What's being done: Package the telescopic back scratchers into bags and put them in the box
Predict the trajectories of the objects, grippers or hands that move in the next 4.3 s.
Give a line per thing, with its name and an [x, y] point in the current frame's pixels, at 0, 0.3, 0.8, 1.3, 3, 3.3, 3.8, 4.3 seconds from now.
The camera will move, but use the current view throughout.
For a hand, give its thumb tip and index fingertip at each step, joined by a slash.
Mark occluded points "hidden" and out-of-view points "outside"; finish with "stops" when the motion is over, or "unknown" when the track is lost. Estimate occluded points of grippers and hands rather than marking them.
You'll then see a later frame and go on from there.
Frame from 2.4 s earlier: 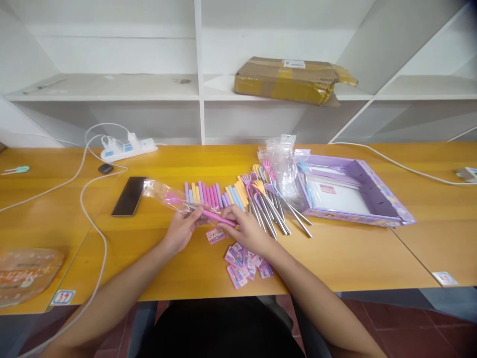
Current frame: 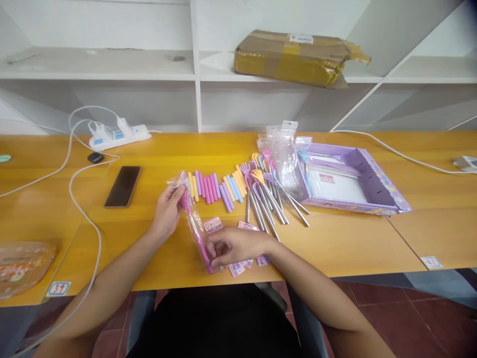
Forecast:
pink telescopic back scratcher: [197, 232] [196, 239] [199, 264] [203, 268] stops
clear plastic bag: [195, 224] [197, 235] [200, 251] [206, 253] stops
pink label card: [213, 225] [213, 225] [217, 212] [216, 204] [210, 205] [213, 211] stops
left hand: [184, 186]/[184, 185] [190, 188]/[190, 193] [198, 196]/[201, 207] [212, 210]/[216, 208] [211, 212]/[206, 198] [211, 214]/[214, 206] [207, 209]/[206, 196] [213, 214]/[212, 206]
right hand: [213, 270]/[220, 262] [222, 219]/[221, 213] [219, 213]/[220, 214] [224, 207]/[218, 206] [226, 204]/[215, 197] [225, 205]/[215, 198] [225, 205]/[214, 206] [215, 214]/[215, 196]

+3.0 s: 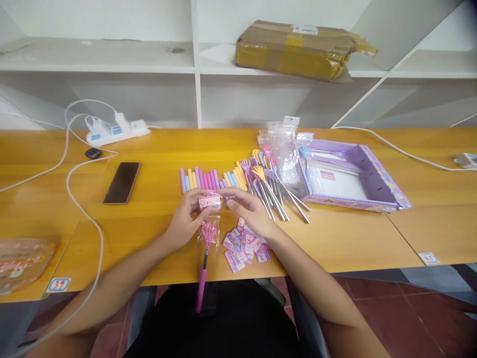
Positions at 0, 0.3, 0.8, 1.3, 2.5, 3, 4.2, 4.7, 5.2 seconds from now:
pink telescopic back scratcher: [204, 265] [205, 265] [204, 266] [206, 265] [326, 143] [310, 169] stops
clear plastic bag: [207, 251] [208, 251] [207, 252] [209, 251] [328, 131] [308, 164] stops
pink label card: [210, 202] [213, 208] [210, 211] [213, 209] [338, 82] [302, 132] stops
left hand: [211, 209]/[206, 195] [211, 211]/[214, 203] [207, 206]/[206, 193] [213, 211]/[212, 203] [198, 195]/[199, 198] [201, 199]/[201, 191] [206, 220]/[205, 210] stops
right hand: [226, 201]/[216, 194] [226, 202]/[215, 195] [225, 202]/[215, 203] [216, 211]/[215, 193] [322, 150]/[320, 144] [248, 180]/[228, 181] [244, 215]/[201, 227] [240, 215]/[198, 230] [241, 213]/[198, 226]

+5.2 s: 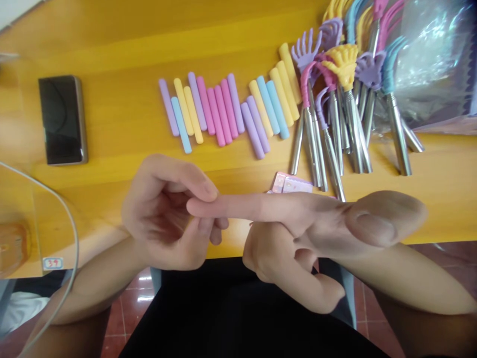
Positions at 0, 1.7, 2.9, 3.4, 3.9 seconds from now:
left hand: [217, 210]/[209, 195] [228, 203]/[228, 206] unknown

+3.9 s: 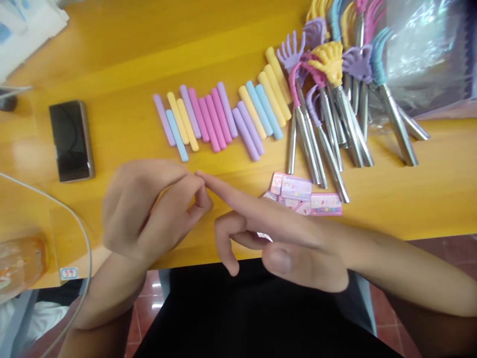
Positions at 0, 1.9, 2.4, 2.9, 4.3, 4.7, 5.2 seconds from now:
right hand: [259, 252]/[197, 177] [329, 136]/[200, 203] [285, 143]/[193, 219] [262, 143]/[181, 199] [258, 177]/[177, 199] [254, 166]/[175, 193] [258, 173]/[188, 200]

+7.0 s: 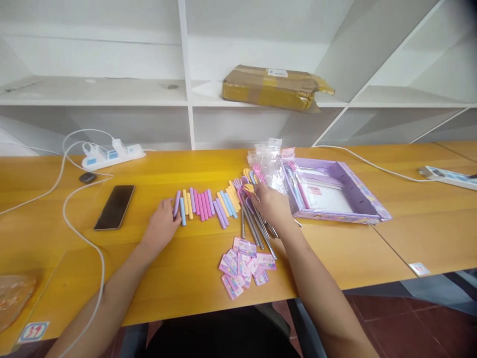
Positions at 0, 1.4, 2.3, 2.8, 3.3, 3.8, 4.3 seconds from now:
purple handle grip: [177, 203] [168, 204] [182, 209] [187, 214] [191, 216] [192, 218] [193, 220]
purple telescopic back scratcher: hidden hidden [265, 210] [249, 210] [236, 201] [230, 202] [231, 202]
left hand: [176, 213]/[174, 202] [171, 209]/[168, 211] [183, 212]/[178, 220] [191, 216]/[191, 216] [189, 216]/[194, 212] [192, 219]/[197, 215] [194, 222]/[198, 216]
right hand: [252, 194]/[257, 193] [251, 204]/[252, 207] [257, 191]/[260, 196] [264, 180]/[256, 188] [260, 186]/[254, 188] [257, 188]/[248, 195] [254, 190]/[247, 197]

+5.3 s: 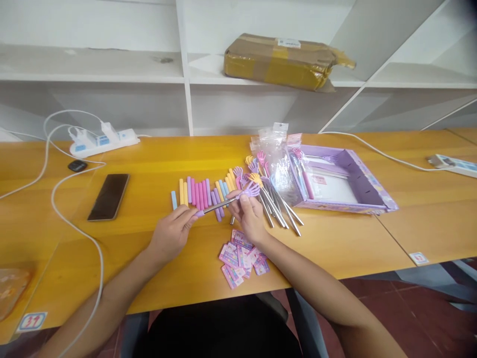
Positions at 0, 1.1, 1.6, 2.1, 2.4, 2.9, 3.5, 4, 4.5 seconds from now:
purple handle grip: [194, 217] [183, 211] [187, 216] [187, 218] [187, 220] [190, 209] [112, 225] [130, 224] [193, 226]
purple telescopic back scratcher: [229, 201] [219, 196] [217, 201] [216, 204] [216, 205] [217, 203] [237, 214] [248, 213] [222, 225]
left hand: [194, 217]/[201, 213] [192, 212]/[192, 209] [193, 218]/[197, 212] [194, 218]/[197, 215] [196, 219]/[198, 216] [194, 214]/[194, 206] [111, 229]/[118, 222] [131, 229]/[138, 223] [193, 232]/[199, 228]
right hand: [241, 195]/[229, 199] [236, 189]/[234, 185] [232, 193]/[231, 193] [229, 197]/[226, 198] [227, 197]/[225, 198] [236, 203]/[224, 200] [351, 208]/[336, 201] [349, 209]/[339, 205] [239, 227]/[231, 225]

